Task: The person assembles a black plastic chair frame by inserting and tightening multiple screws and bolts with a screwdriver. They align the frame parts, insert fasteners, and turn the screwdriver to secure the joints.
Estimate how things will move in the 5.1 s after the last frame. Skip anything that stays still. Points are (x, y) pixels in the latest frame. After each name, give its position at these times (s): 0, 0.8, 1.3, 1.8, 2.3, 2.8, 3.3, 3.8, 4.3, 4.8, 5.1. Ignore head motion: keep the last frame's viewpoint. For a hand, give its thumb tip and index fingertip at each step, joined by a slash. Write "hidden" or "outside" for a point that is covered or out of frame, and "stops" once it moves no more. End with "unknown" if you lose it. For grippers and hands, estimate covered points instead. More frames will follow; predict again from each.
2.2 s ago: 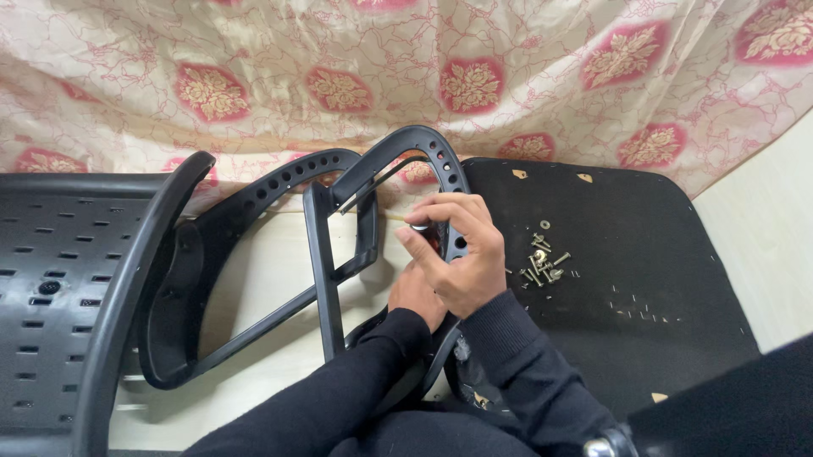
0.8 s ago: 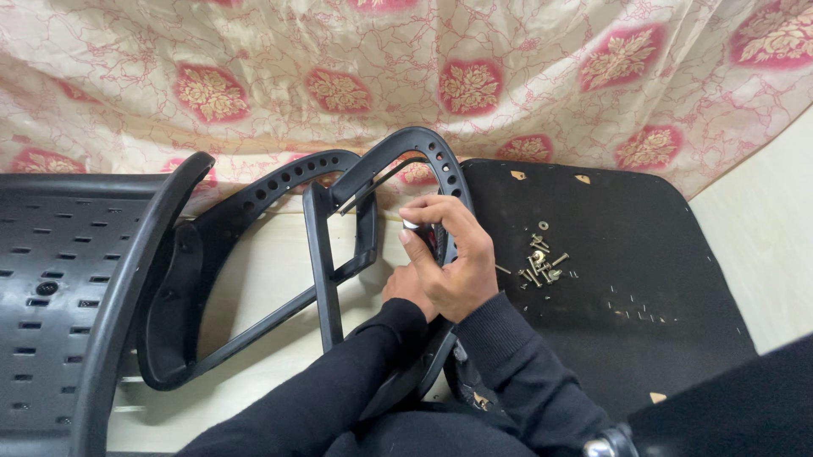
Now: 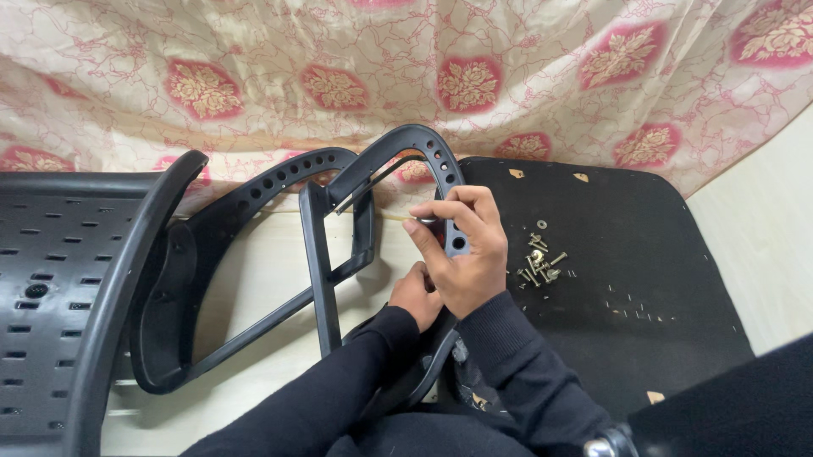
black and red screwdriver with silver cap: (432, 234) (439, 227) (443, 222) (442, 225) (443, 232) (435, 230) (443, 228) (448, 223) (441, 226) (446, 238) (445, 234)
left hand: (453, 284)/(435, 273) (446, 280)/(430, 296) (450, 257)/(446, 252) (449, 263)/(441, 255) (440, 274)/(438, 268) (442, 265)/(442, 253) (449, 266)/(435, 267) (442, 269)/(443, 259) (446, 270)/(435, 269) (445, 271)/(440, 265) (456, 274)/(453, 254)
right hand: (409, 225)/(421, 209) (431, 212)/(431, 203) (457, 205)/(456, 185) (423, 218)/(445, 198) (425, 224)/(445, 207) (435, 211)/(432, 200) (421, 224)/(441, 187) (434, 220)/(446, 192) (431, 222)/(436, 196) (417, 228)/(427, 206) (419, 223)/(435, 179)

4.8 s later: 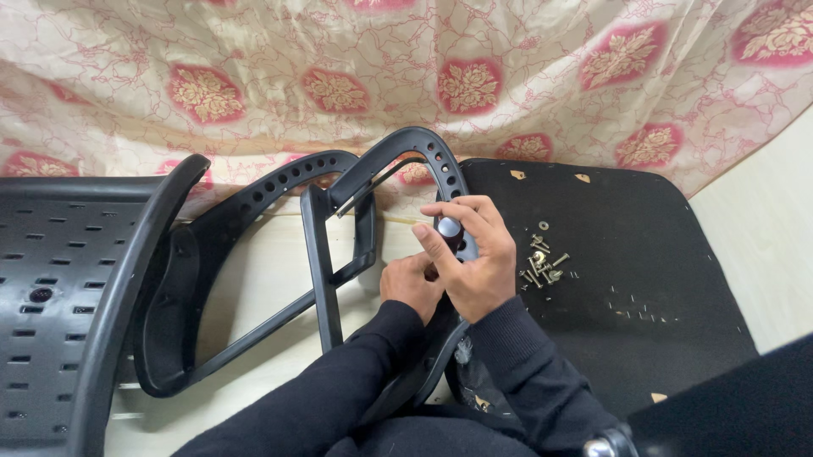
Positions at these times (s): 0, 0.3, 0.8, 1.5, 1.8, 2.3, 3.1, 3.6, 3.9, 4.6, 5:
black and red screwdriver with silver cap: (447, 240) (447, 236) (455, 232) (448, 228) (446, 226) (456, 233) (452, 228) (448, 229) (439, 225) (436, 228) (442, 221)
left hand: (447, 272)/(442, 267) (458, 275)/(455, 255) (449, 268)/(441, 264) (445, 269)/(441, 264) (449, 276)/(448, 261) (448, 271)/(444, 265) (449, 266)/(445, 261) (442, 272)/(446, 262) (441, 272)/(442, 261) (451, 276)/(443, 265) (450, 266)/(441, 257)
right hand: (418, 230)/(428, 208) (421, 225)/(436, 181) (428, 220)/(446, 179) (425, 224)/(446, 180) (424, 224)/(437, 186) (429, 224)/(441, 191) (427, 223)/(441, 193) (423, 227)/(443, 186) (426, 225)/(450, 189) (426, 225)/(431, 191) (428, 227)/(445, 183)

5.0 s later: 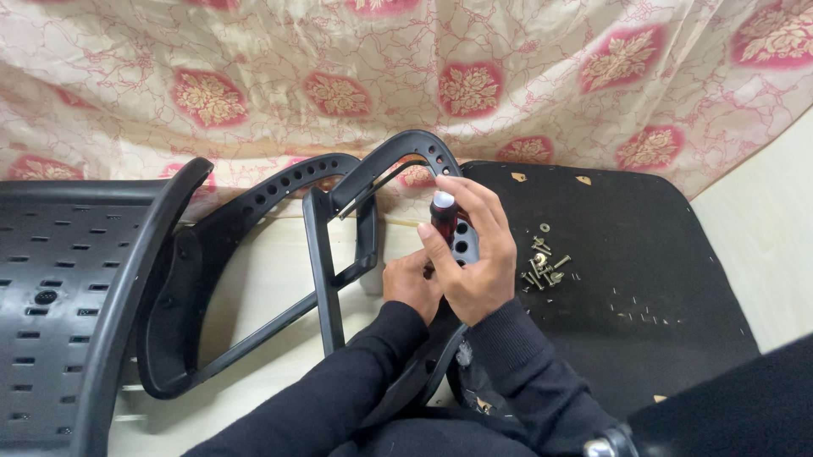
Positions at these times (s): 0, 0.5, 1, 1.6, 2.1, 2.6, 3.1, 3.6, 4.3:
black and red screwdriver with silver cap: (442, 223) (444, 230) (446, 225) (427, 231) (428, 239) (430, 234) (433, 236) (437, 235) (443, 231)
left hand: (450, 268)/(442, 259) (451, 275)/(447, 264) (447, 265)/(438, 265) (440, 276)/(440, 268) (445, 278)/(437, 280) (455, 285)/(441, 279) (458, 285)/(440, 276) (449, 289)/(429, 301) (450, 286)/(430, 303)
right hand: (428, 229)/(444, 185) (429, 224)/(432, 197) (427, 224)/(442, 179) (427, 225)/(427, 202) (418, 227)/(416, 210) (422, 219)/(417, 201) (411, 226)/(426, 218) (412, 223)/(433, 219) (424, 214)/(445, 214)

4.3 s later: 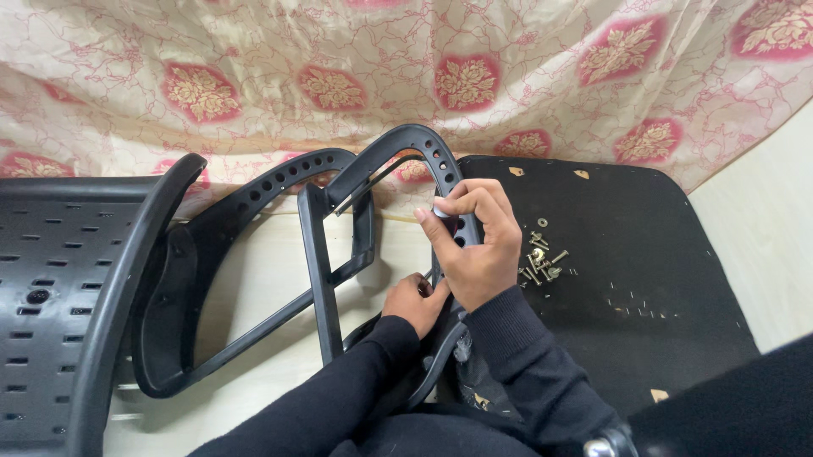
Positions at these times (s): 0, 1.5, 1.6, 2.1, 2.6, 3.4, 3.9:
left hand: (449, 283)/(428, 300) (449, 283)/(427, 298) (449, 284)/(427, 299) (448, 284)/(429, 306) (449, 284)/(428, 306) (447, 282)/(429, 308) (443, 282)/(428, 318)
right hand: (424, 211)/(445, 212) (447, 203)/(452, 190) (441, 209)/(446, 204) (437, 211)/(432, 201) (435, 209)/(438, 200) (448, 199)/(455, 183) (432, 211)/(453, 208)

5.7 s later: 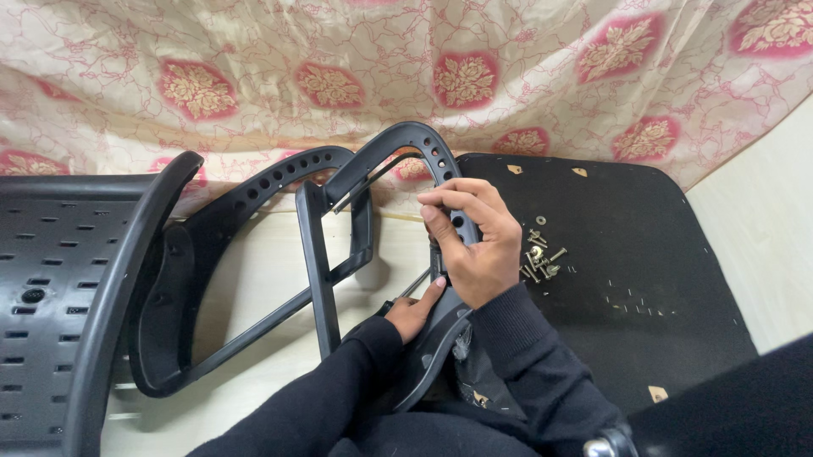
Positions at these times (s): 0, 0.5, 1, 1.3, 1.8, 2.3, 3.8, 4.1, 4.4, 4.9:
black and red screwdriver with silver cap: (437, 227) (450, 226) (443, 224) (442, 227) (441, 226) (446, 226) (447, 221) (452, 221) (458, 229) (442, 225)
left hand: (439, 280)/(430, 318) (438, 281)/(430, 319) (439, 280)/(429, 319) (439, 281)/(429, 318) (452, 264)/(446, 258) (446, 269)/(440, 262) (446, 264)/(436, 259) (447, 261)/(443, 254) (449, 267)/(440, 259) (443, 266)/(440, 260)
right hand: (427, 210)/(427, 198) (431, 212)/(451, 207) (420, 220)/(434, 204) (440, 206)/(439, 194) (444, 209)/(440, 188) (419, 219)/(430, 186) (428, 220)/(438, 183) (431, 216)/(448, 180) (431, 211)/(436, 187) (435, 205)/(439, 189)

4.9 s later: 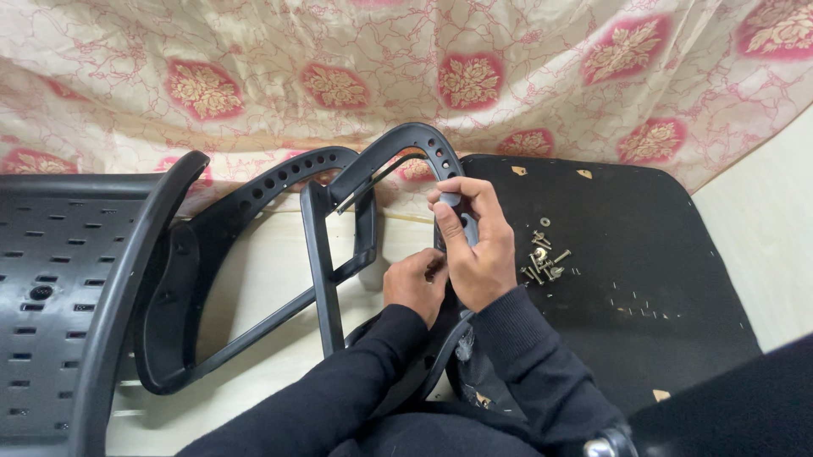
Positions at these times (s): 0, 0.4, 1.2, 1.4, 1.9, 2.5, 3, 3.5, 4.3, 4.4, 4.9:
black and red screwdriver with silver cap: (446, 225) (426, 231) (428, 227) (435, 225) (451, 229) (456, 221) stops
left hand: (447, 266)/(444, 260) (449, 271)/(442, 263) (452, 274)/(441, 268) (450, 273)/(439, 272) (451, 281)/(435, 279) (452, 290)/(431, 271) (453, 290)/(425, 273) stops
right hand: (439, 205)/(443, 189) (423, 214)/(410, 201) (415, 215)/(418, 198) (408, 210)/(422, 198) (433, 202)/(447, 188) (439, 203)/(459, 185) (450, 208)/(459, 185) (453, 201)/(455, 180) (443, 204)/(461, 195) (448, 203)/(456, 188) (436, 209)/(447, 194)

